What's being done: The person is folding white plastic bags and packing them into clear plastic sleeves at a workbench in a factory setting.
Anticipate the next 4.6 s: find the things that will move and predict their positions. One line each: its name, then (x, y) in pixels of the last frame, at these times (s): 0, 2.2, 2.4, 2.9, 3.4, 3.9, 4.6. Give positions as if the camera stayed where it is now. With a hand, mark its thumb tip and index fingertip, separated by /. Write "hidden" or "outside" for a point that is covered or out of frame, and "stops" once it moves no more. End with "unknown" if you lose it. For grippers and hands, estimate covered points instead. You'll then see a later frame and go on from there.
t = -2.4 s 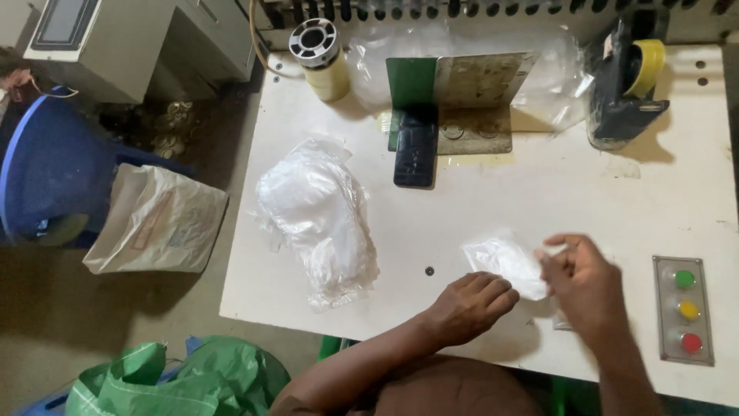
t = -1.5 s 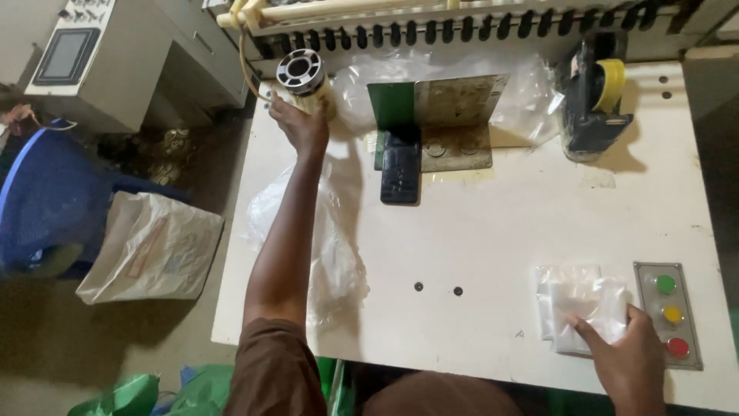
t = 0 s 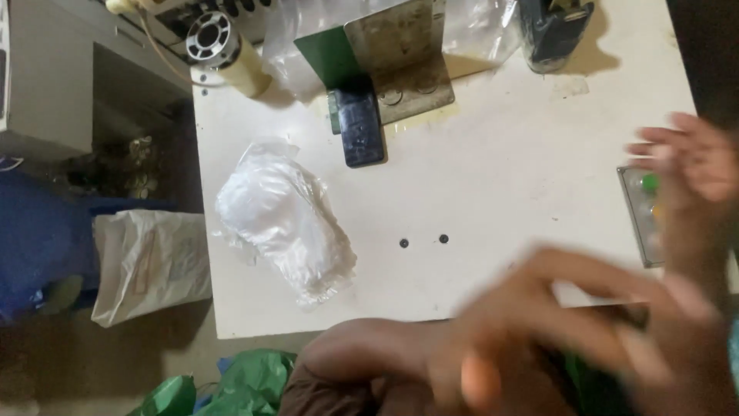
stack of translucent white bags: hidden (358, 227) (390, 226) (431, 222) (453, 215) (452, 342) (416, 345)
left hand: (549, 392)/(609, 261) (354, 231)/(333, 205) (383, 238)/(369, 203) (381, 216)/(400, 210) (352, 207)/(344, 190) (401, 308)/(417, 301) (380, 365)/(384, 326)
right hand: (671, 156)/(680, 127) outside/(728, 316) (570, 208)/(552, 205) (446, 202)/(447, 191) (443, 210)/(463, 198) (466, 337)/(440, 325) (453, 338)/(425, 331)

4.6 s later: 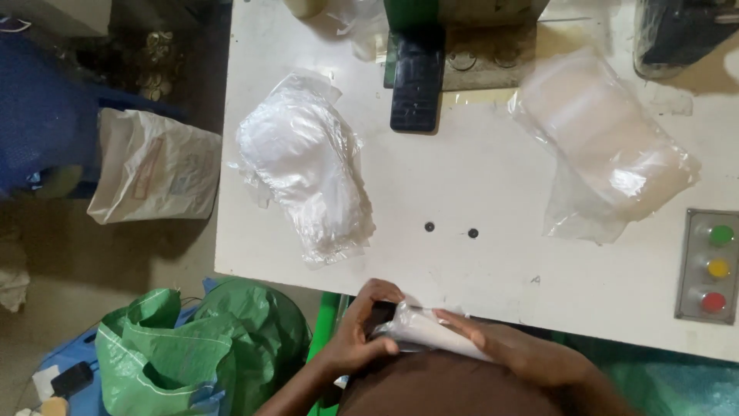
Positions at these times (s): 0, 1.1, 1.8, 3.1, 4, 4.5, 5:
stack of translucent white bags: (430, 330) (504, 233) (385, 198) (515, 243) (485, 230) (486, 228) (465, 223)
clear plastic sleeve: hidden hidden (322, 217) (455, 207) (476, 226) (486, 228) (465, 223)
left hand: (394, 347)/(400, 304) (320, 196)/(312, 179) (303, 208)/(300, 188) (451, 284)/(469, 261) (492, 280)/(500, 243) (477, 245)/(467, 191) (456, 225)/(458, 184)
right hand: (471, 334)/(436, 314) (507, 263)/(502, 232) (387, 216)/(389, 190) (521, 253)/(507, 232) (495, 222)/(483, 215) (534, 219)/(531, 195) (456, 245)/(473, 196)

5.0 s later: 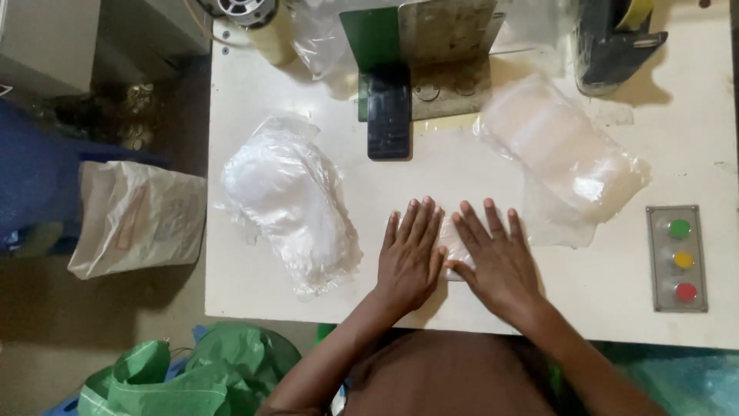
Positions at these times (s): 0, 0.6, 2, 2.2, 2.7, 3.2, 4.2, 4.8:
stack of translucent white bags: (450, 245) (455, 293) (482, 270) (504, 264) (530, 251) (511, 301) (513, 305) (525, 284)
clear plastic sleeve: (450, 245) (455, 293) (482, 270) (504, 264) (530, 251) (511, 301) (513, 305) (525, 284)
left hand: (442, 248)/(440, 209) (453, 272)/(445, 253) (445, 276)/(466, 265) (458, 270)/(480, 260) (499, 266)/(523, 255) (479, 267)/(468, 237) (414, 102)/(369, 101) (483, 149)/(441, 112)
right hand: (445, 267)/(455, 219) (462, 271)/(464, 248) outside/(639, 9) (632, 79)/(627, 99) (525, 280)/(531, 279) (507, 272)/(539, 259) (499, 274)/(499, 262) (577, 170)/(582, 158)

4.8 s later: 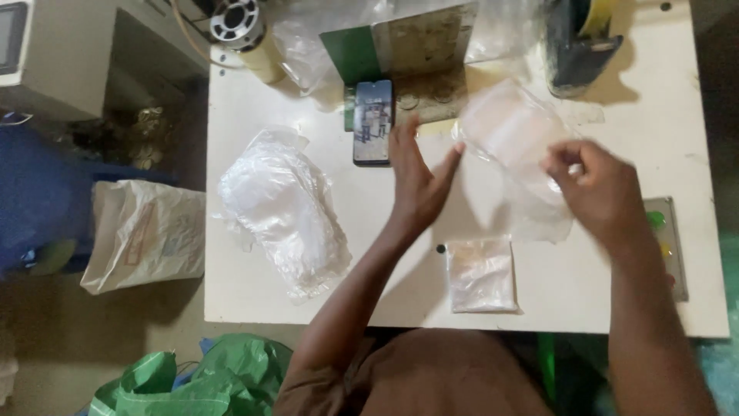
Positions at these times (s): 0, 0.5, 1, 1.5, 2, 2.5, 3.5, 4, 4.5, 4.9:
stack of pinkish-white bags: (516, 139) (509, 121) (512, 327) (442, 329) (416, 309) (431, 264) (335, 235) (409, 300) (447, 252) (384, 220)
clear plastic sleeve: hidden hidden hidden hidden hidden hidden (291, 258) (337, 242) (412, 226) (363, 204)
left hand: (457, 147)/(418, 115) (543, 138)/(514, 150) (451, 280)/(471, 265) (409, 338)/(416, 349) (401, 294)/(399, 295) (401, 257)/(381, 228) (273, 236)/(285, 222) (373, 255)/(364, 254) (382, 255)/(394, 221) (408, 231)/(412, 219)
right hand: (548, 164)/(553, 153) (543, 116)/(547, 118) (505, 298)/(482, 298) (472, 330)/(465, 273) (449, 307)/(427, 292) (420, 289)/(440, 242) (353, 242)/(353, 225) (421, 307)/(412, 288) (459, 247)/(450, 246) (419, 240)/(417, 232)

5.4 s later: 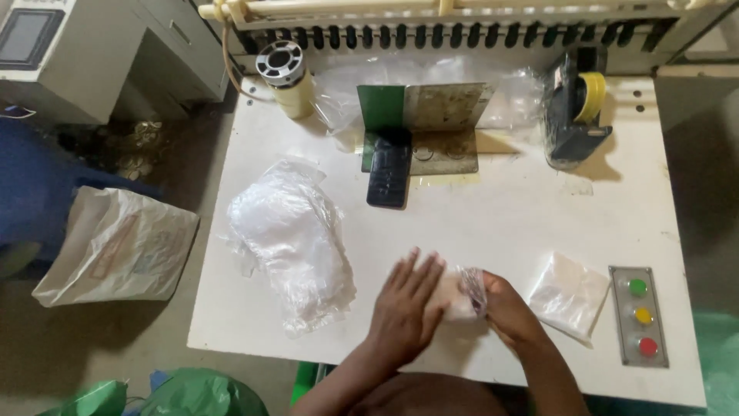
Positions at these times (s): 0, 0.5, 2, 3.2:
stack of pinkish-white bags: (453, 295) (440, 299) (444, 346) (452, 286)
clear plastic sleeve: (453, 295) (440, 299) (444, 346) (452, 286)
left hand: (449, 310)/(447, 275) (431, 295)/(429, 256) (446, 326)/(449, 300) (435, 304)/(461, 294)
right hand: (455, 287)/(442, 285) (438, 296)/(441, 257) (452, 329)/(456, 322) (615, 112)/(600, 121)

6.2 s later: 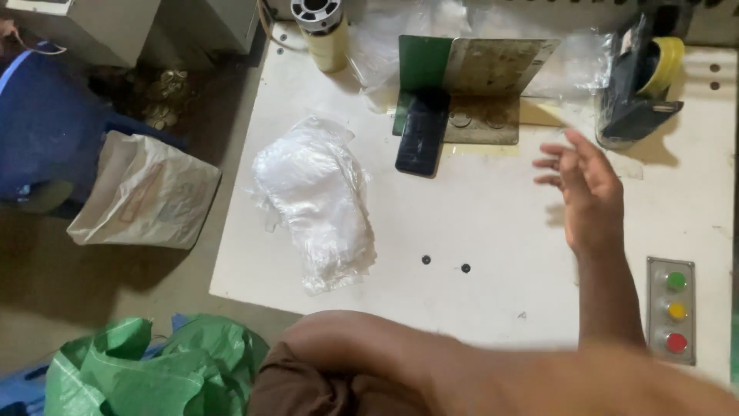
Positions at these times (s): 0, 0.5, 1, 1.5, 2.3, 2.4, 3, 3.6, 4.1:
single clear plastic bag: hidden (377, 20) (404, 61) (544, 242) (494, 263) (493, 264) (494, 255) (488, 249) (493, 247)
single clear plastic bag: hidden (568, 32) (656, 84) outside hidden hidden hidden hidden hidden
left hand: outside outside/(376, 32) (412, 88)/(428, 61) (488, 223)/(496, 203) (442, 257)/(420, 207) (442, 256)/(421, 208) (430, 241)/(421, 213) (439, 251)/(424, 215) (437, 246)/(422, 213)
right hand: (567, 157)/(568, 132) (605, 15)/(571, 26) (703, 141)/(723, 123) outside (516, 253)/(501, 235) (498, 265)/(476, 257) (479, 270)/(470, 251) (500, 250)/(487, 232) (534, 266)/(534, 250)

